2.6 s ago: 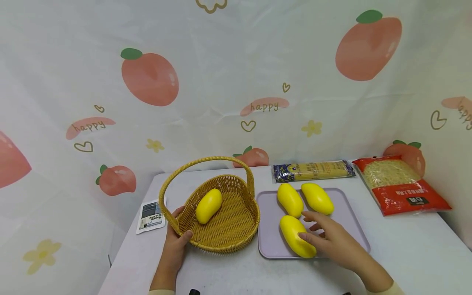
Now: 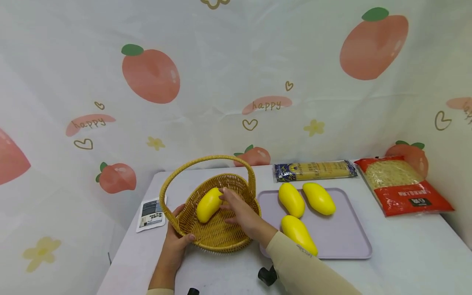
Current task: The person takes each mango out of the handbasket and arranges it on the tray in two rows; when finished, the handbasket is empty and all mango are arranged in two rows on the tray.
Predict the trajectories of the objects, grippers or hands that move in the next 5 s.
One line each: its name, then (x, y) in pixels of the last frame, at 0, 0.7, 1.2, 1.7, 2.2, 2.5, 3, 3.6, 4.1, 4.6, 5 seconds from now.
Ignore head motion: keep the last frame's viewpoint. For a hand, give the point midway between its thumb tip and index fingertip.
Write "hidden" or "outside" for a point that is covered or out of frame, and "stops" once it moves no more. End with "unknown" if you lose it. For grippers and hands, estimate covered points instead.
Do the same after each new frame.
yellow mango: (209, 205) (208, 204) (209, 207) (206, 213) (206, 217) (210, 218) (214, 213) (231, 221) (253, 228) (282, 230) (300, 233)
right hand: (219, 190) (201, 206) (199, 216) (205, 214) (205, 219) (209, 220) (213, 214) (227, 221) (249, 229) (279, 228) (297, 229)

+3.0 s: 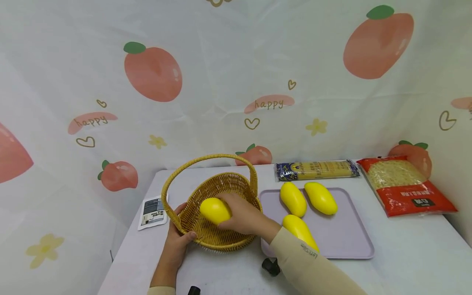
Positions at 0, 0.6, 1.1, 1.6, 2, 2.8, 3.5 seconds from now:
yellow mango: (216, 211) (233, 220) (255, 227) (284, 229) (302, 233) (333, 231) (333, 234)
right hand: (214, 213) (229, 220) (250, 228) (281, 228) (299, 229) (332, 231) (335, 236)

